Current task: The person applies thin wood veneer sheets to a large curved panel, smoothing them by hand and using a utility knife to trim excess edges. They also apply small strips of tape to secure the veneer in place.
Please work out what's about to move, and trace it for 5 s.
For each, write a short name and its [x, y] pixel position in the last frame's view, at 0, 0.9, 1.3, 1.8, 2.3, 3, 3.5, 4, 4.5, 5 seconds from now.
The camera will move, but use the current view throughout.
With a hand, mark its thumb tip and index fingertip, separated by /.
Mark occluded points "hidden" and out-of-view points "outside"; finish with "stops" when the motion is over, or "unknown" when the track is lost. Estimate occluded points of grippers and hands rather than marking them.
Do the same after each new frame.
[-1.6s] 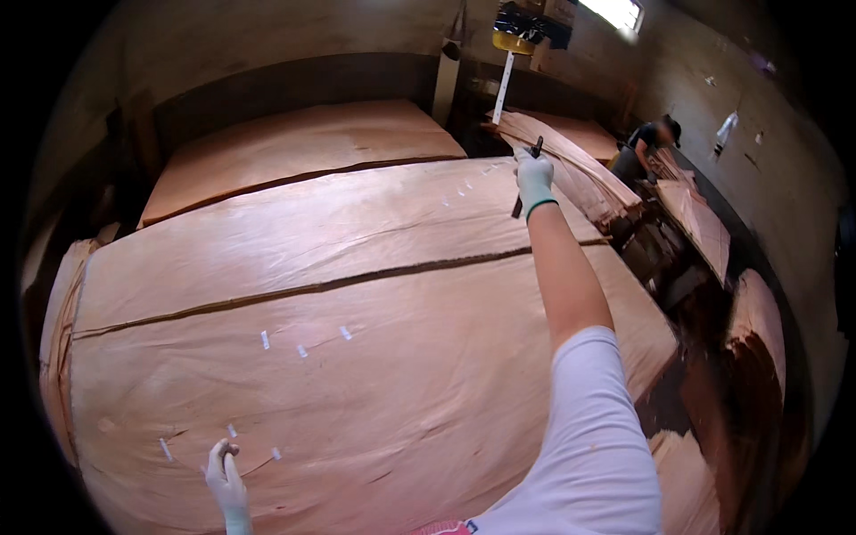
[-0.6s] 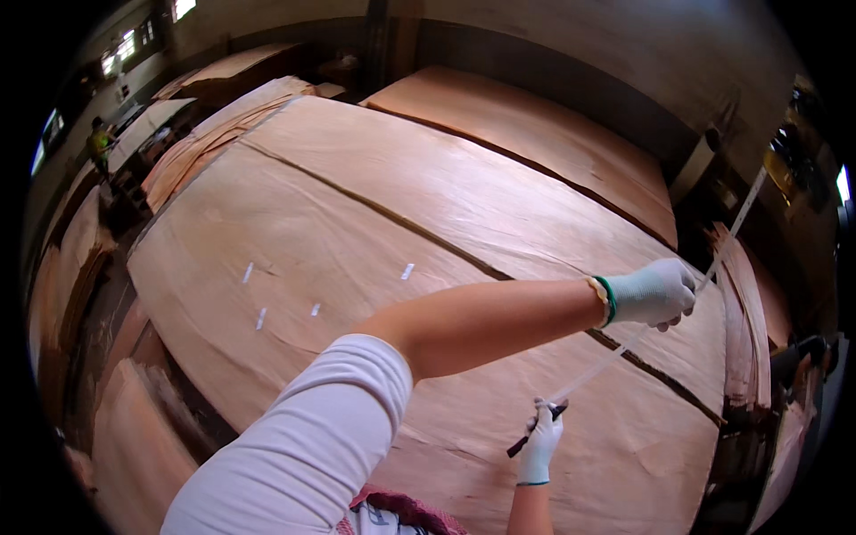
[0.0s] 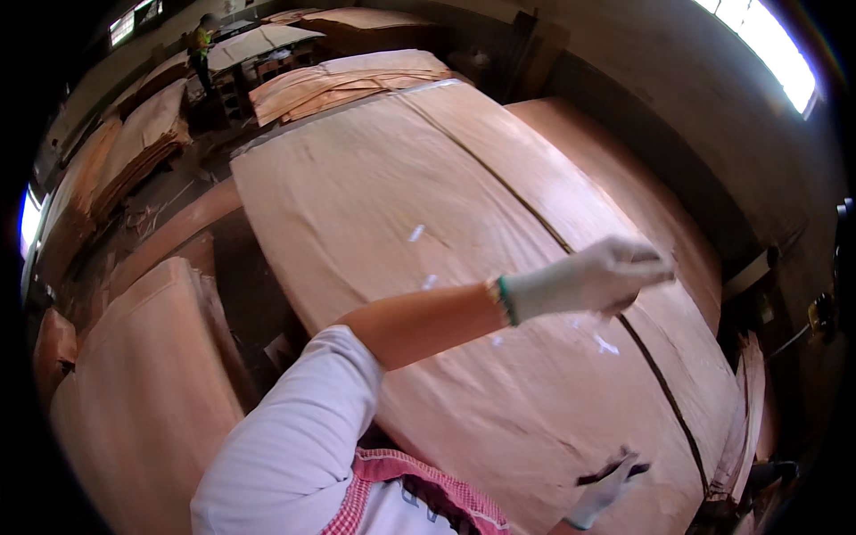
black utility knife: [613, 472] [293, 191] [326, 203] [336, 191] [370, 197] [413, 191] [340, 332] [326, 532] outside outside
white tape strip: [607, 330] [263, 145] [320, 143] [343, 143] [376, 161] [352, 214] [327, 281] outside outside outside
left hand: [663, 273]/[664, 289] [272, 149]/[276, 147] [340, 156]/[340, 154] [363, 155]/[365, 149] [377, 164]/[387, 157] [359, 178]/[377, 178] [333, 209]/[369, 193] unknown
right hand: [635, 455]/[627, 449] [283, 185]/[285, 189] [327, 187]/[326, 193] [342, 176]/[340, 181] [378, 182]/[374, 186] [404, 192]/[408, 197] [336, 318]/[331, 322] [335, 527]/[331, 524] outside outside

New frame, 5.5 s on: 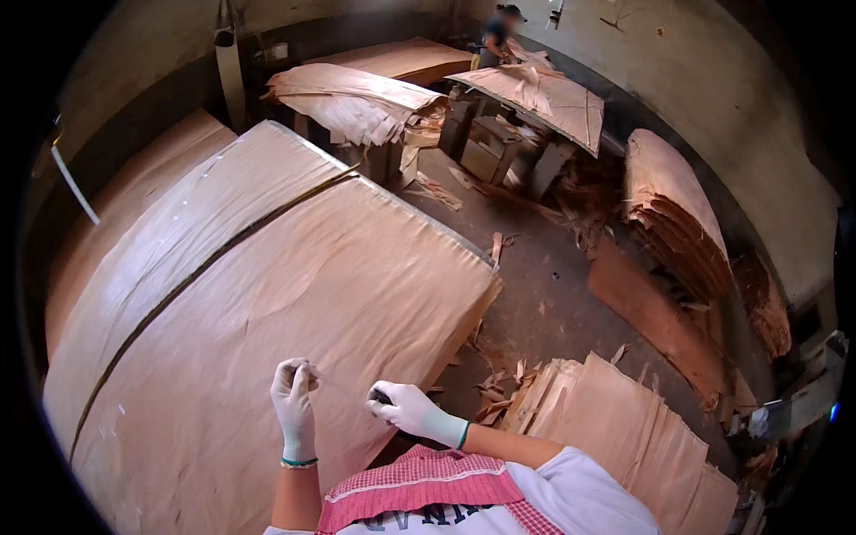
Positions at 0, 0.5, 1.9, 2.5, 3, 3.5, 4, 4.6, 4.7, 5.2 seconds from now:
black utility knife: [380, 397] [358, 357] [294, 325] [326, 274] [364, 254] [442, 313] [502, 317] [521, 241] [519, 238] [450, 178]
white tape strip: [338, 385] [316, 344] [272, 329] [295, 263] [315, 256] [335, 248] stops
left hand: [304, 366]/[307, 367] [282, 328]/[288, 330] [258, 329]/[242, 317] [292, 279]/[287, 261] [337, 261]/[332, 237] [259, 357]/[245, 342] [425, 319]/[415, 301] [445, 301]/[433, 284] [445, 306]/[435, 288] [447, 186]/[436, 185]
right hand: [371, 405]/[376, 404] [349, 363]/[354, 364] [288, 329]/[296, 327] [301, 267]/[308, 271] [339, 248]/[347, 247] [422, 293]/[423, 298] [492, 320]/[491, 329] [505, 235]/[506, 242] [514, 239]/[519, 242] [516, 214]/[519, 218]

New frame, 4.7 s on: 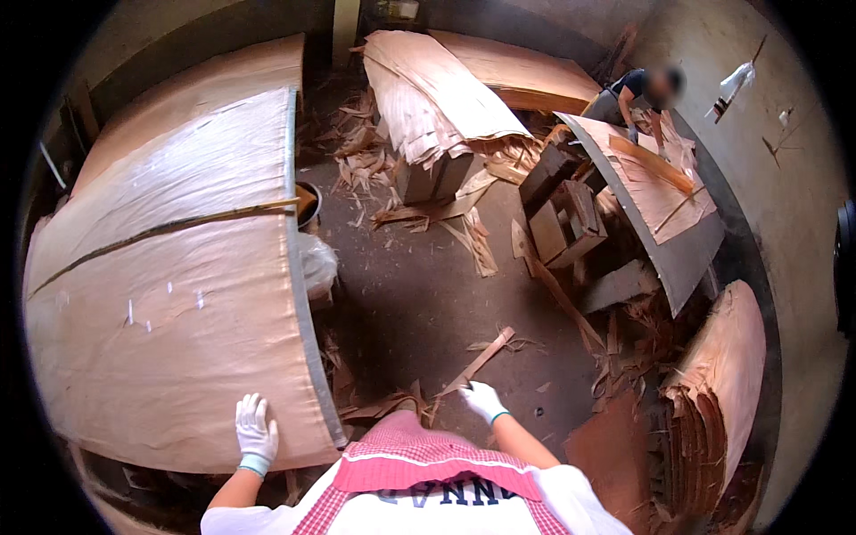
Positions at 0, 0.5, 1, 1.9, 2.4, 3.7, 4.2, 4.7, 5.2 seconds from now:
black utility knife: [469, 388] [433, 258] [403, 150] [280, 125] [310, 141] [230, 268] [244, 180] [253, 218] [251, 183]
large wood veneer sheet: [160, 247] [160, 247] [160, 247] [160, 247] [160, 247] [147, 282] [140, 266] [145, 235] [155, 210]
long bamboo stick: [134, 238] [134, 238] [134, 238] [134, 238] [161, 184] [130, 252] [281, 227] [288, 267] [285, 186]
left hand: [272, 424]/[266, 403] [364, 290]/[355, 279] [264, 207]/[244, 205] [263, 219]/[247, 238] [246, 200]/[252, 202] [240, 289]/[232, 295] [308, 221]/[314, 217] [294, 270]/[302, 269] [289, 187]/[297, 189]
right hand: [458, 387]/[467, 391] [520, 336]/[522, 341] [394, 152]/[394, 160] [278, 126]/[283, 131] [305, 145]/[312, 149] [215, 292]/[227, 298] [229, 194]/[233, 195] [255, 222]/[259, 223] [250, 187]/[252, 194]

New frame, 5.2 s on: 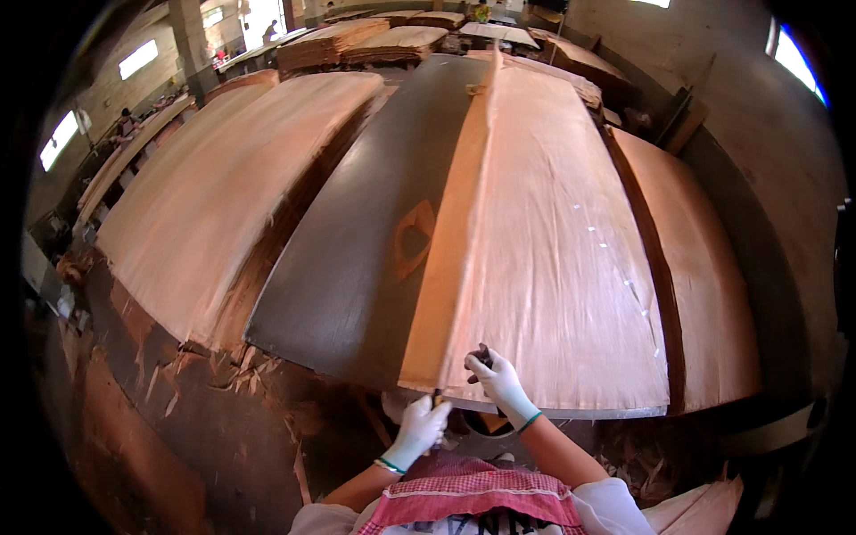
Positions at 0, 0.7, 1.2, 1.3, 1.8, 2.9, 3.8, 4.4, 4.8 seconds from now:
black utility knife: [483, 360] [505, 384] [520, 395] [508, 395] [518, 422] [414, 477] hidden hidden hidden
large wood veneer sheet: [522, 234] [545, 232] [559, 240] [543, 233] [595, 177] stops
long bamboo stick: [437, 399] [494, 413] [511, 434] [498, 434] [484, 432] [484, 432] [484, 432] hidden hidden
left hand: [450, 404]/[446, 412] [513, 412]/[502, 411] [521, 448]/[515, 444] [510, 449]/[504, 444] [470, 451]/[462, 444] [358, 503]/[361, 504] [284, 505]/[288, 505] [239, 466]/[243, 466] [227, 407]/[230, 411]
right hand: [471, 357]/[472, 359] [502, 369]/[505, 368] [512, 380]/[513, 382] [505, 382]/[505, 386] [510, 425]/[509, 423] [405, 487]/[408, 486] [274, 484]/[278, 481] [234, 415]/[239, 411] [223, 374]/[235, 374]

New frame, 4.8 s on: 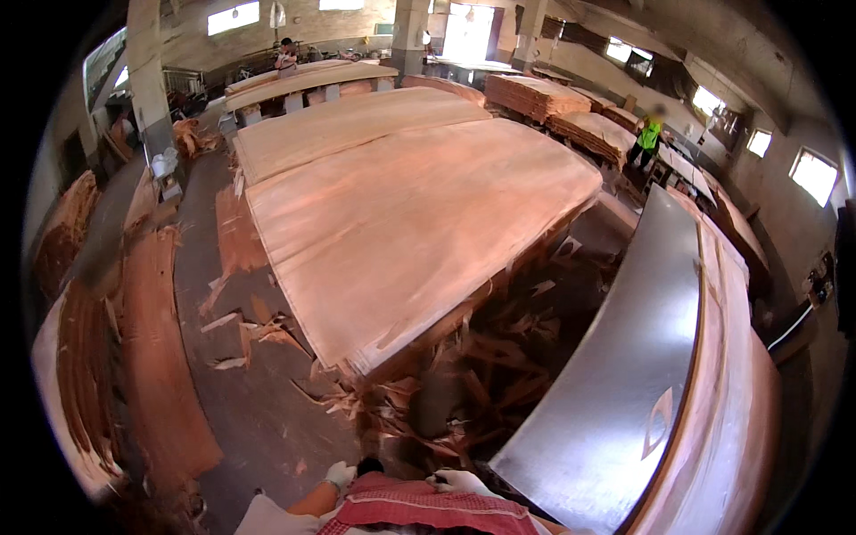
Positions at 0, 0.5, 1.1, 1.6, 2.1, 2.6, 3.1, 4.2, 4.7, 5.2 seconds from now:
black utility knife: hidden hidden hidden hidden hidden hidden hidden hidden [675, 363] [667, 320]
left hand: [357, 468]/[354, 469] [331, 385]/[332, 386] [368, 365]/[366, 370] [418, 341]/[415, 347] [464, 315]/[458, 321] [483, 273]/[480, 278] [506, 272]/[501, 276] [593, 231]/[591, 232] [637, 222]/[637, 223] [666, 227]/[667, 228]
right hand: [429, 482]/[432, 478] [396, 418]/[405, 420] [430, 368]/[435, 373] [488, 347]/[490, 351] [529, 328]/[530, 336] [554, 271]/[554, 279] [575, 256]/[574, 265] [635, 241]/[632, 250] [675, 360]/[672, 367] [647, 403]/[641, 406]

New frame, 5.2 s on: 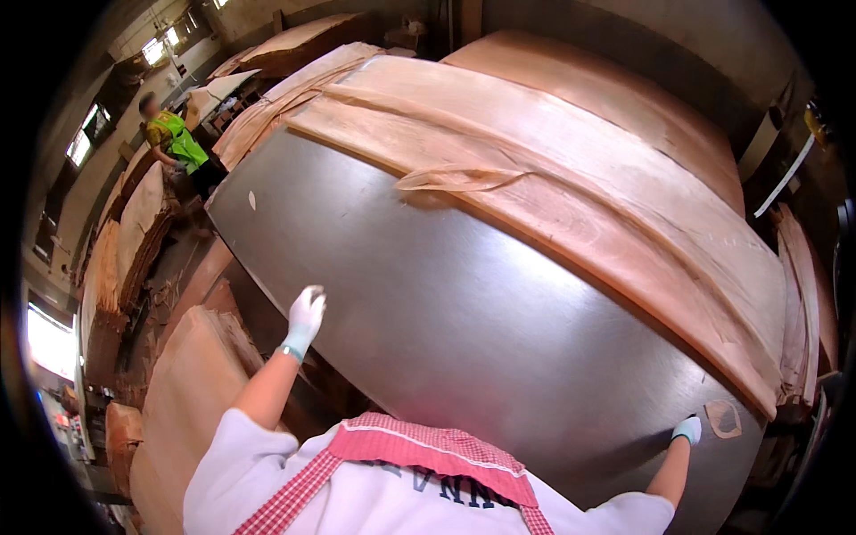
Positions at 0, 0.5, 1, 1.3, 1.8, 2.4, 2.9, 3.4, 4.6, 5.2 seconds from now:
black utility knife: [630, 425] [576, 475] [515, 427] [467, 376] [377, 294] [364, 271] [338, 247] [366, 326] outside outside
eye-shaped veneer scrap with hole: [724, 419] [724, 419] [724, 419] [724, 419] [724, 419] [724, 419] [724, 419] [724, 419] [729, 423] outside
long torn veneer strip: [457, 179] [470, 189] [253, 203] hidden hidden hidden hidden hidden hidden hidden
small veneer sliver: hidden hidden hidden hidden hidden [446, 171] [380, 250] [377, 343] outside hidden
left hand: [324, 296]/[324, 289] [412, 198]/[412, 193] [240, 259]/[235, 262] [209, 335]/[207, 339] [303, 135]/[304, 129] [351, 119]/[352, 120] [345, 179]/[350, 171] [326, 271]/[332, 269] [713, 403]/[716, 394] outside
right hand: [689, 421]/[686, 425] [573, 488]/[569, 488] [515, 434]/[512, 433] [466, 384]/[469, 384] [374, 299]/[379, 300] [358, 274]/[361, 278] [351, 236]/[341, 241] [375, 308]/[371, 309] outside outside

